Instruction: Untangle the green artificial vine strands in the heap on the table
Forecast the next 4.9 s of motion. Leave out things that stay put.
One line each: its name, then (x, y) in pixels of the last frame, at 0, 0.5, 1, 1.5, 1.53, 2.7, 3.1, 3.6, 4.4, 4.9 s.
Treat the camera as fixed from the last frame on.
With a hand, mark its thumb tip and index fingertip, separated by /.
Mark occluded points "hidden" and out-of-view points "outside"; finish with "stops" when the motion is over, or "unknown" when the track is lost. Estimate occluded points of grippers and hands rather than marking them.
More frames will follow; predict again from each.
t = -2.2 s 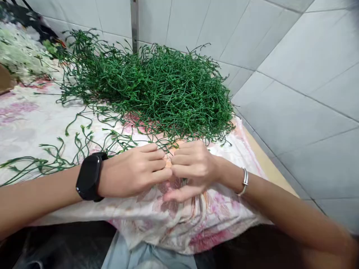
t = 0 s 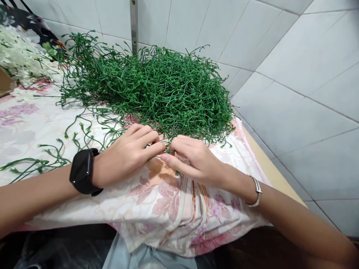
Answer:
bunch of green artificial vine strands: (164, 148) (148, 145) (153, 151) (157, 154) (157, 153) (153, 152) (154, 156) (165, 180) (170, 163) (145, 151)
left hand: (161, 154)/(162, 152) (154, 139)/(162, 136) (164, 159)/(179, 132) (166, 169)/(184, 138) (165, 165)/(182, 136) (157, 152)/(162, 147) (165, 161)/(162, 154) (167, 185)/(162, 185) (175, 166)/(169, 169) (155, 149)/(160, 140)
right hand: (164, 159)/(177, 161) (197, 119)/(183, 121) (164, 159)/(164, 148) (168, 154)/(168, 151) (171, 152)/(171, 149) (171, 149)/(162, 145) (174, 152)/(162, 152) (184, 171)/(189, 183) (197, 120)/(197, 158) (217, 99)/(202, 107)

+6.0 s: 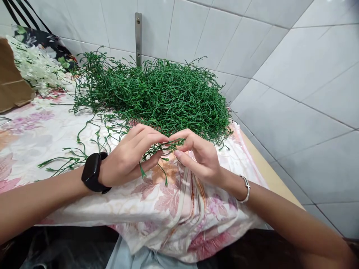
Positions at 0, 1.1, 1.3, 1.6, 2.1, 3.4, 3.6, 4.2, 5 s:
bunch of green artificial vine strands: (157, 149) (161, 158) (162, 158) (160, 159) (163, 165) (135, 155) (146, 149) (151, 151) (150, 141)
left hand: (160, 153)/(168, 141) (161, 160)/(167, 153) (157, 159)/(167, 154) (153, 157)/(163, 159) (153, 170)/(160, 170) (135, 148)/(139, 155) (145, 144)/(155, 144) (158, 157)/(170, 137) (161, 147)/(164, 131)
right hand: (179, 154)/(182, 156) (168, 160)/(165, 159) (174, 152)/(164, 156) (174, 156)/(165, 162) (168, 167)/(176, 170) (237, 114)/(223, 135) (197, 137)/(190, 130) (164, 165)/(161, 155) (167, 144)/(166, 142)

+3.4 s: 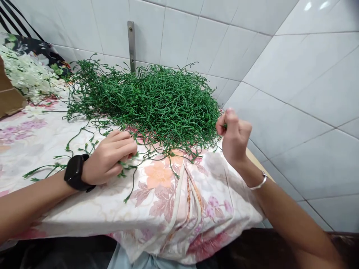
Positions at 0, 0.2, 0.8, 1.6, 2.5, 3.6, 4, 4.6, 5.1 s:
bunch of green artificial vine strands: (129, 161) (140, 154) (144, 156) (144, 147) (152, 164) (152, 168) (163, 167) (153, 171) (149, 162)
left hand: (129, 154)/(133, 161) (139, 149)/(149, 148) (152, 162)/(162, 142) (155, 152)/(157, 136) (155, 162)/(158, 157) (158, 172)/(157, 168) (156, 175)/(160, 173) (153, 177)/(158, 179) (152, 157)/(161, 151)
right hand: (225, 118)/(214, 137) (189, 140)/(182, 134) (158, 169)/(155, 159) (160, 148)/(159, 147) (158, 170)/(157, 156) (160, 171)/(164, 172) (172, 148)/(177, 172) (198, 118)/(209, 144) (164, 152)/(160, 147)

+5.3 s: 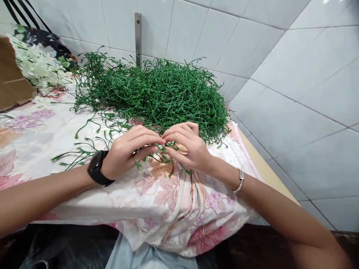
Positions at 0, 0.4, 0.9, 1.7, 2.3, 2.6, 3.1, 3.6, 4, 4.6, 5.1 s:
bunch of green artificial vine strands: (156, 152) (148, 144) (147, 143) (148, 147) (155, 157) (157, 157) (158, 156) (165, 165) (165, 170) (154, 147) (154, 147)
left hand: (158, 149)/(165, 143) (160, 148)/(155, 139) (154, 138)/(153, 135) (160, 150)/(159, 144) (162, 160)/(157, 159) (159, 156)/(160, 155) (159, 157)/(157, 157) (162, 166)/(167, 169) (161, 169)/(165, 177) (158, 150)/(161, 142) (155, 147)/(161, 133)
right hand: (166, 149)/(165, 145) (177, 134)/(174, 134) (187, 128)/(184, 125) (167, 149)/(162, 143) (171, 152)/(164, 156) (173, 152)/(167, 158) (169, 154)/(166, 157) (167, 154)/(183, 170) (165, 154)/(182, 169) (197, 119)/(191, 141) (167, 151)/(167, 146)

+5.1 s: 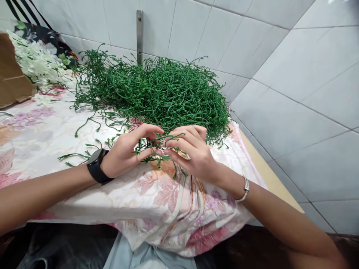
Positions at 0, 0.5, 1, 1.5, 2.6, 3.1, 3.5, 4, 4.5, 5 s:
bunch of green artificial vine strands: (154, 146) (151, 150) (155, 150) (159, 154) (157, 155) (160, 155) (160, 155) (159, 155) (159, 158) (160, 160)
left hand: (156, 147)/(162, 132) (156, 153)/(166, 134) (158, 151)/(167, 139) (161, 154)/(171, 141) (157, 158)/(160, 158) (161, 154)/(161, 154) (161, 152)/(160, 155) (158, 156)/(162, 156) (157, 157)/(159, 162) (156, 159)/(154, 164)
right hand: (168, 151)/(168, 146) (166, 153)/(163, 149) (175, 145)/(169, 146) (176, 146)/(170, 149) (172, 154)/(165, 152) (172, 154)/(163, 151) (167, 163)/(161, 152) (167, 159)/(163, 153) (173, 151)/(164, 155) (164, 157)/(161, 160)

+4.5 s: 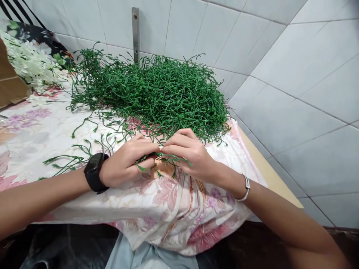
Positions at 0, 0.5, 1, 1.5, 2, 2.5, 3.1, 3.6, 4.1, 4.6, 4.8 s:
bunch of green artificial vine strands: (157, 157) (158, 158) (160, 160) (160, 181) (161, 202) (158, 183) (136, 171) (149, 144) (165, 133) (163, 143) (160, 136)
left hand: (156, 156)/(158, 161) (155, 158)/(152, 163) (160, 159)/(156, 162) (159, 179)/(156, 184) (160, 198)/(147, 198) (156, 177)/(149, 177) (140, 163)/(135, 170) (154, 149)/(158, 139) (178, 110)/(184, 112) (172, 121)/(178, 115) (174, 126)/(173, 109)
right hand: (171, 150)/(162, 153) (162, 156)/(160, 159) (161, 159)/(160, 158) (165, 182)/(172, 184) (171, 189)/(191, 183) (168, 169)/(183, 173) (199, 128)/(210, 143) (171, 148)/(165, 132) (173, 150)/(170, 140) (171, 144)/(168, 130) (170, 134)/(170, 131)

